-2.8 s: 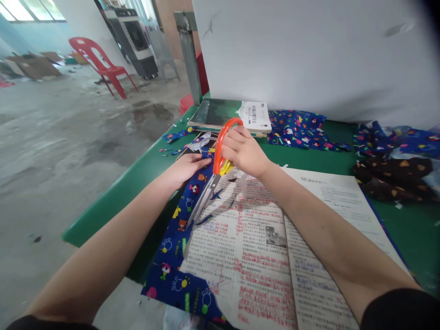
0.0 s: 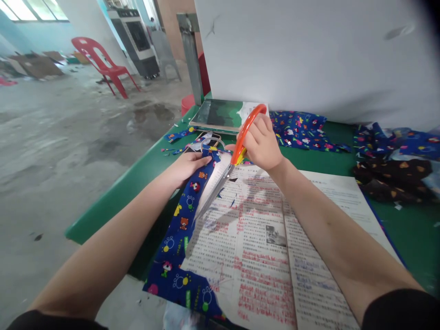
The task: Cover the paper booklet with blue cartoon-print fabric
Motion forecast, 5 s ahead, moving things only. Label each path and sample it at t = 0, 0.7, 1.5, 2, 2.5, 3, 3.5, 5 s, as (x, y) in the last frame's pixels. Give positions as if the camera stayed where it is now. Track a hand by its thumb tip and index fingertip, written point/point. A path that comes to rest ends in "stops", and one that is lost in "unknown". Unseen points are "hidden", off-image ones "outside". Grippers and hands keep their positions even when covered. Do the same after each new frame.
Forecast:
scissors with orange and yellow handles: (229, 170) (230, 165) (224, 174) (214, 183) (210, 188) stops
right hand: (238, 139)/(234, 138) (241, 135)/(239, 135) (230, 143)/(230, 143) (220, 152)/(216, 151) (215, 157)/(209, 156) (214, 160)/(209, 161) (213, 159)/(210, 158) (218, 157)/(212, 156)

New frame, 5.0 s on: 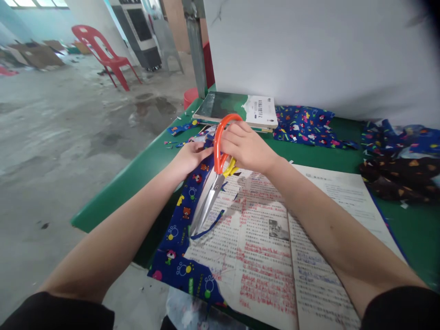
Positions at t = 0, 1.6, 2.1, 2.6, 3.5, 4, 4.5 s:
scissors with orange and yellow handles: (217, 180) (316, 192) (332, 179) (344, 170) (313, 197) (290, 197) (267, 195)
annotated paper booklet: (289, 235) (302, 227) (311, 208) stops
blue cartoon-print fabric cover: (179, 224) (200, 233) (214, 218) stops
thin blue fabric strip: (212, 226) (212, 226) (212, 226) (212, 226) (243, 203) (238, 200) (232, 194)
left hand: (218, 152)/(216, 155) (271, 218)/(273, 158) (282, 200)/(288, 155) (253, 190)/(249, 186) (241, 207)/(238, 203) (236, 205)/(235, 200) (233, 202)/(232, 197)
right hand: (223, 149)/(217, 149) (333, 199)/(328, 190) (344, 186)/(336, 176) (345, 185)/(352, 171) (330, 211)/(335, 198) (304, 206)/(306, 191) (281, 204)/(282, 189)

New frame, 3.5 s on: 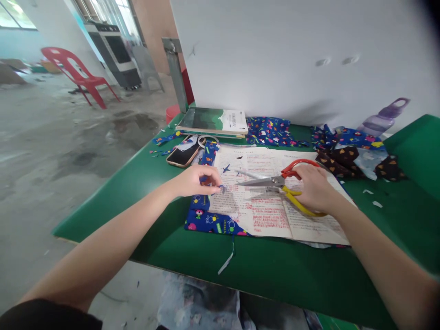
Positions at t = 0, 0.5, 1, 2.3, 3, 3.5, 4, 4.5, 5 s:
scissors with orange and yellow handles: (276, 182) (259, 183) (241, 184) (233, 188) (236, 186) (236, 185) (239, 181) (245, 173) (252, 167)
thin blue fabric strip: (221, 189) (217, 186) (212, 183) (211, 179) (197, 149) (194, 155) (195, 158) hidden hidden
left hand: (219, 191)/(217, 189) (215, 189)/(214, 187) (212, 188)/(212, 184) (209, 184)/(207, 181) (198, 152)/(195, 153) (194, 155)/(192, 146) (195, 165)/(196, 161) (189, 180)/(189, 174) (204, 188)/(208, 179)
right hand: (288, 190)/(290, 180) (269, 188)/(269, 176) (253, 189)/(252, 177) (246, 190)/(250, 184) (248, 191)/(253, 185) (249, 191)/(253, 186) (252, 188)/(255, 181) (253, 176)/(259, 170) (254, 172)/(262, 156)

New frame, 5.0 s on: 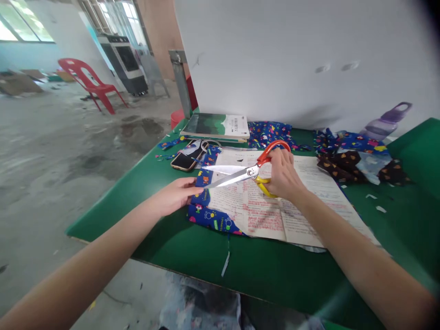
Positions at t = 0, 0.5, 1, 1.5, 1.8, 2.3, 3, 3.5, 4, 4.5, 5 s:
scissors with orange and yellow handles: (252, 171) (239, 165) (229, 166) (227, 169) (227, 170) (225, 171) (226, 170) (227, 168) (225, 169) stops
blue cartoon-print fabric cover: (201, 197) (199, 189) (199, 187) stops
left hand: (206, 191)/(210, 182) (208, 181)/(211, 177) (210, 181)/(215, 178) (212, 182)/(216, 182) (211, 183)/(214, 183) (211, 182)/(215, 183) stops
right hand: (255, 176)/(262, 161) (247, 159)/(241, 152) (239, 159)/(227, 154) (237, 159)/(225, 156) (237, 160)/(226, 159) (235, 159)/(224, 160) (233, 156)/(224, 158) (236, 154)/(227, 156) (234, 155)/(224, 156) stops

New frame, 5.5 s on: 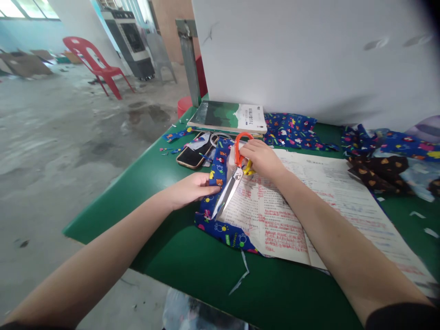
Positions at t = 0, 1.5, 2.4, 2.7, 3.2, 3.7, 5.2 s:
scissors with orange and yellow handles: (239, 173) (389, 198) (425, 205) (423, 207) outside outside outside
annotated paper booklet: (298, 202) (313, 210) (282, 227) (279, 225) (279, 225) (279, 225) (277, 221)
blue cartoon-print fabric cover: (208, 199) (212, 199) (178, 207) (183, 203) (175, 213) stops
left hand: (224, 190)/(232, 185) (218, 226)/(220, 203) (168, 226)/(162, 191) (185, 223)/(181, 200) (240, 288)/(254, 265) (288, 329)/(312, 321) (309, 276)/(323, 265)
right hand: (247, 156)/(240, 159) (374, 203)/(380, 199) (381, 207)/(388, 201) (376, 208)/(391, 202) (386, 201)/(392, 196) (349, 209)/(348, 205) (365, 199)/(365, 195)

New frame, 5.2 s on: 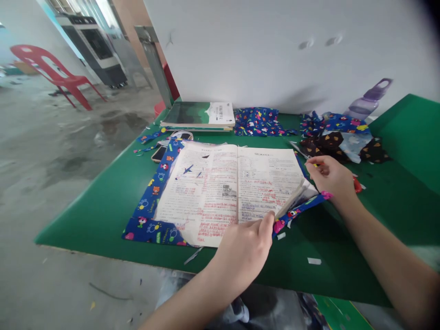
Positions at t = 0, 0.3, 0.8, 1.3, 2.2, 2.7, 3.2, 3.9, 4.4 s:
annotated paper booklet: (239, 192) (238, 192) (238, 193) (239, 193) (237, 194) (239, 195) (230, 197) (233, 201) (232, 197)
blue cartoon-print fabric cover: (148, 200) (148, 200) (148, 200) (148, 200) (148, 200) (148, 200) (116, 226) (132, 200) (132, 200)
left hand: (263, 228)/(272, 217) (263, 232)/(283, 206) (271, 235)/(303, 217) (269, 235)/(292, 218) (251, 203)/(256, 198) (182, 205)/(159, 181) (167, 216)/(137, 189) (221, 227)/(228, 207) (200, 217)/(202, 191)
right hand: (308, 166)/(309, 164) (307, 167)/(307, 169) (309, 167)/(309, 170) (307, 168)/(306, 171) (347, 156)/(341, 150) (341, 158)/(330, 156) (317, 164)/(310, 165) (309, 166)/(304, 171) (296, 178)/(297, 180)

